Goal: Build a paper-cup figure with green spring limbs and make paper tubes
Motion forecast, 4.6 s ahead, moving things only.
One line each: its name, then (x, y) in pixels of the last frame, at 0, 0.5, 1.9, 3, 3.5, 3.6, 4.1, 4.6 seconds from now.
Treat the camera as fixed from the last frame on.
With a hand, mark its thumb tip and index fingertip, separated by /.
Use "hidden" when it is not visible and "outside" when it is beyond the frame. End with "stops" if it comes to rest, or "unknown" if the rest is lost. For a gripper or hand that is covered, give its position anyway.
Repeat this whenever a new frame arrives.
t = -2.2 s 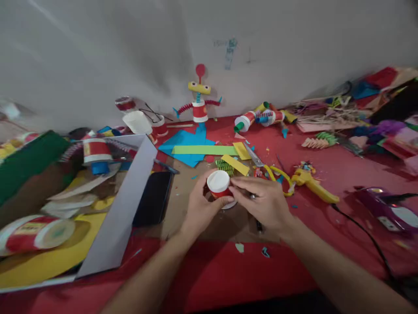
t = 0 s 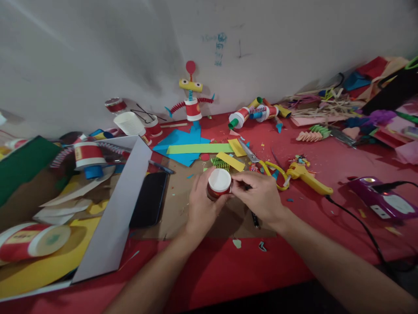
red and white paper cup: (219, 184) (229, 186) (226, 183) (227, 183) (225, 185) stops
left hand: (228, 191)/(215, 168) (219, 188)/(220, 178) (213, 188)/(216, 194) (212, 185)/(214, 193) (198, 180)/(204, 176) (195, 178)/(196, 183) (176, 173)/(179, 170) (184, 172)/(187, 170)
right hand: (236, 182)/(228, 181) (225, 191)/(222, 170) (223, 188)/(217, 169) (223, 188)/(218, 170) (223, 189)/(222, 166) (222, 191)/(222, 170) (260, 157)/(253, 158) (292, 137)/(284, 162)

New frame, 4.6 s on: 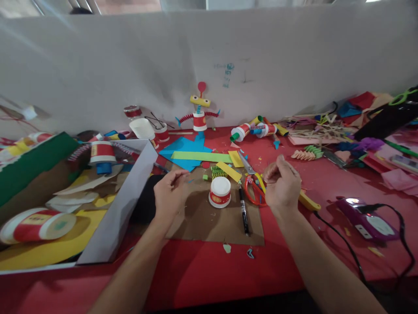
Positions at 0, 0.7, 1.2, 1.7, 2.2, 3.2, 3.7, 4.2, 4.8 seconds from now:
red and white paper cup: (220, 192) (220, 192) (220, 192) (220, 192) (220, 191) (182, 188) stops
yellow paper rectangle: (229, 171) (229, 171) (229, 169) (232, 160) (240, 158) (240, 160) (238, 158) (234, 160) (227, 165)
left hand: (187, 175)/(189, 174) (191, 175)/(193, 170) (192, 174)/(192, 170) (190, 171)/(186, 165) (224, 201)/(220, 174) (229, 217)/(235, 222) (225, 221)/(234, 222) (226, 209)/(234, 210) outside/(218, 279)
right hand: (281, 154)/(274, 174) (235, 182)/(232, 185) (235, 184)/(231, 184) (238, 174)/(236, 169) (248, 167)/(252, 159) (248, 168)/(250, 166) (248, 167)/(249, 166) (245, 169)/(246, 168) (238, 174)/(240, 173)

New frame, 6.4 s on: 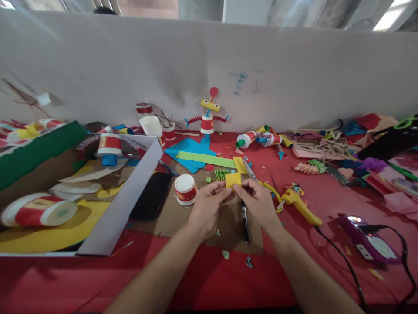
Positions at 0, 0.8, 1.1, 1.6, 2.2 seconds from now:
yellow paper rectangle: (233, 181) (233, 184) (230, 183) (227, 185) (228, 188)
scissors with red and yellow handles: (253, 174) (253, 174) (253, 174) (253, 174) (252, 184)
left hand: (237, 188)/(234, 183) (237, 190)/(233, 193) (234, 188)/(231, 190) (232, 186)/(227, 192) (233, 188)/(227, 192)
right hand: (234, 185)/(237, 191) (231, 190)/(236, 190) (232, 192)/(235, 185) (256, 191)/(253, 186) (258, 193)/(263, 186)

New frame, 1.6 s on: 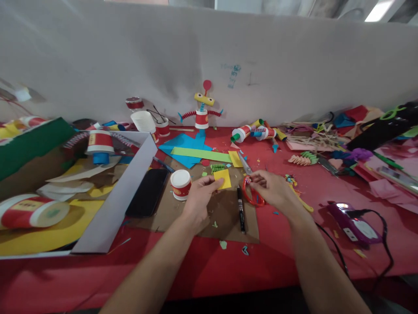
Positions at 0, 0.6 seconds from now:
right hand: (251, 184)/(248, 180) (253, 186)/(257, 179)

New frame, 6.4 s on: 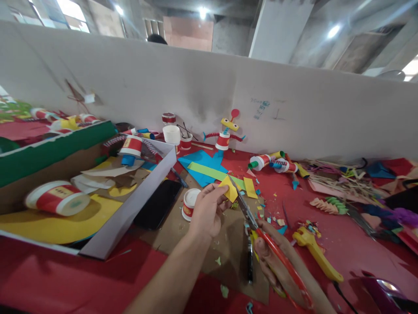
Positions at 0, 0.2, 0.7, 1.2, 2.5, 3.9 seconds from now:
yellow paper rectangle: (229, 188) (229, 189) (255, 227) (252, 230) (267, 216) (238, 192)
scissors with red and yellow handles: hidden hidden (280, 214) (281, 220) (301, 216) hidden
left hand: (230, 186)/(222, 190) (231, 185)/(223, 190) (260, 223)/(256, 223) (259, 229)/(258, 234) (261, 206)/(261, 211) (240, 194)/(233, 197)

